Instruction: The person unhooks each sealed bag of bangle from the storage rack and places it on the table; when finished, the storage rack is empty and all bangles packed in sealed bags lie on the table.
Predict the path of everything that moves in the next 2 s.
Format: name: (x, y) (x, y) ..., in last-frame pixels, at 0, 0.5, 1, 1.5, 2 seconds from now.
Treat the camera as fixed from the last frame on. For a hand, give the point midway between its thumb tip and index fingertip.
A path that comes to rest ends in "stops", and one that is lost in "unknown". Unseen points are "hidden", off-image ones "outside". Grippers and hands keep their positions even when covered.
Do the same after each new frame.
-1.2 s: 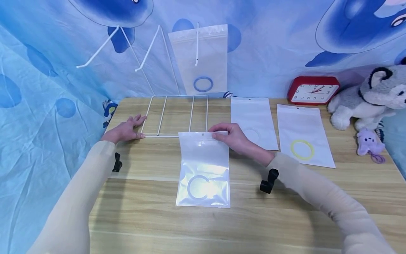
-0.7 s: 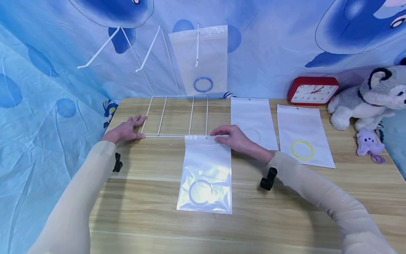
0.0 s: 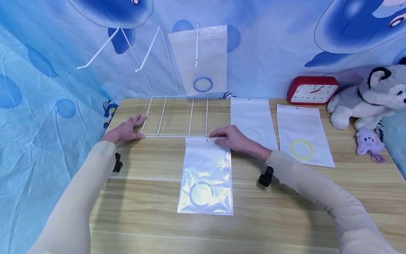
right hand: (209, 140) (209, 141) (208, 139) (219, 93) (227, 46)

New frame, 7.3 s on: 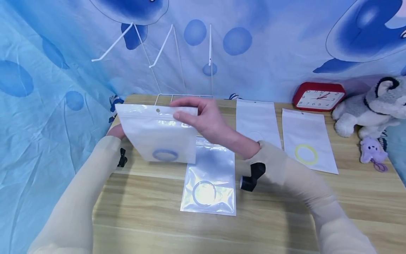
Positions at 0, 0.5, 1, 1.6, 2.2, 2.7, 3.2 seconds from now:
white sealed bag with blue bangle: (161, 135) (150, 155) (158, 162) (157, 173) (159, 173) (159, 173) hidden
right hand: (168, 110) (161, 129) (166, 129) (165, 138) (168, 139) (169, 139) unknown

